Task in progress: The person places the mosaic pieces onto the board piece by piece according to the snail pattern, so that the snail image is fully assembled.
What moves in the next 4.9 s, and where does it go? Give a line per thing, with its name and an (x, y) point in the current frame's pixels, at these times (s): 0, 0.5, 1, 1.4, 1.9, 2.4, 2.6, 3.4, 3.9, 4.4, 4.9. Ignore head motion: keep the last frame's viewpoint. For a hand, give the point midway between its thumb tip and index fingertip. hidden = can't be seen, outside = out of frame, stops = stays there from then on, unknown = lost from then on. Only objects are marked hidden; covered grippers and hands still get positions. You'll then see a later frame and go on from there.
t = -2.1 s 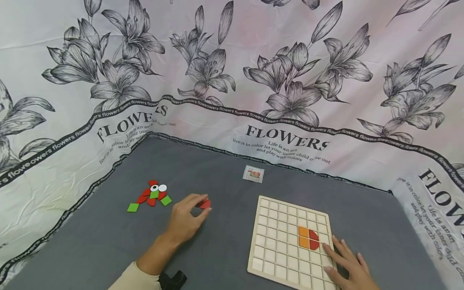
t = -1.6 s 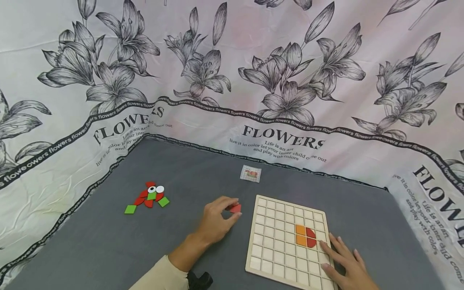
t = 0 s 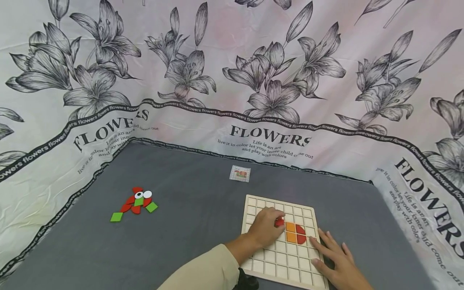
red quarter-circle mosaic piece: (136, 209) (136, 209) (136, 209) (136, 209) (136, 209) (136, 209) (136, 209) (136, 209) (137, 211) (143, 214) (147, 214)
left hand: (288, 219) (285, 219) (286, 220) (277, 214) (238, 202) (197, 201) (177, 199) (142, 203) (147, 206) (153, 212) (155, 211)

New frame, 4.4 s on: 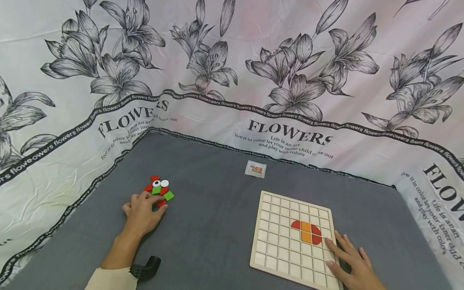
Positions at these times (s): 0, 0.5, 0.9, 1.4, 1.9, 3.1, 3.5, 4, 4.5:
red quarter-circle mosaic piece: (161, 203) (164, 204) (164, 204) (178, 199) (219, 205) (284, 225) (294, 232) stops
left hand: (170, 202) (172, 201) (172, 200) (187, 198) (226, 204) (291, 223) (302, 229) stops

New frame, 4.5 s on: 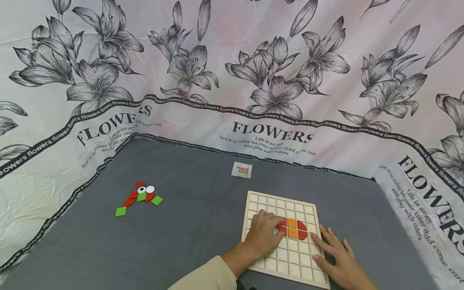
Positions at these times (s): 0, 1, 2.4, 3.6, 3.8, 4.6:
red quarter-circle mosaic piece: (150, 197) (150, 197) (149, 197) (173, 198) (188, 202) (258, 229)
left hand: (288, 225) (248, 204) (152, 193) (178, 197) (193, 201) (262, 228)

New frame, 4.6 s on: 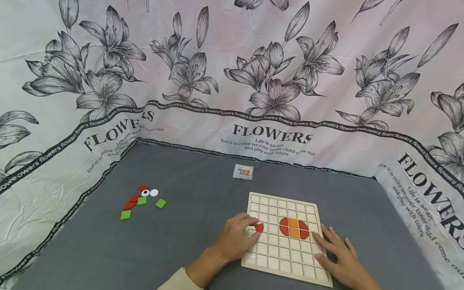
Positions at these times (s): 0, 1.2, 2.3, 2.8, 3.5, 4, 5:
red quarter-circle mosaic piece: (259, 228) (294, 246) (296, 245) (301, 247) (307, 246) stops
left hand: (263, 227) (294, 245) (298, 242) (301, 248) (310, 242) (276, 219) (184, 195)

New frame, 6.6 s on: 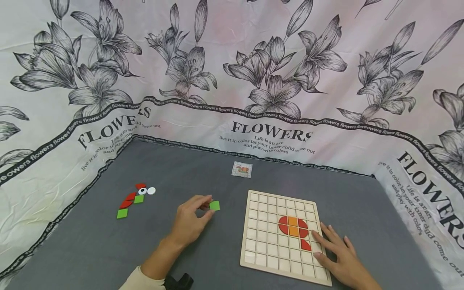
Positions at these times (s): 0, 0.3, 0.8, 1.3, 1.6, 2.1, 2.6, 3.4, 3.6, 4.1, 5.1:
green square mosaic piece: (215, 205) (243, 215) (274, 230) (291, 238) (292, 241) stops
left hand: (218, 204) (246, 213) (276, 226) (294, 235) (297, 236) (300, 237) (305, 240) (244, 212) (217, 204) (169, 199) (131, 204)

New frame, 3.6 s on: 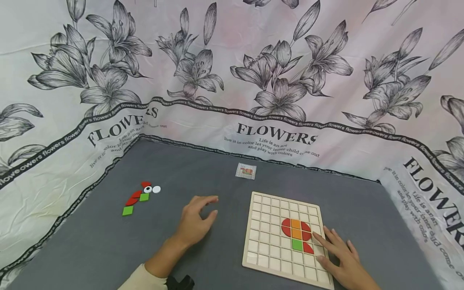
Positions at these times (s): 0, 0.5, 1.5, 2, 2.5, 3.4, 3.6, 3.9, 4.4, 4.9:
green square mosaic piece: (128, 210) (128, 210) (130, 209) (131, 210) (148, 201) (219, 206) (238, 213) (258, 222) (277, 231) (288, 240)
left hand: (222, 204) (174, 197) (137, 201) (135, 205) (151, 199) (222, 204) (240, 210) (260, 218) (279, 227) (290, 236)

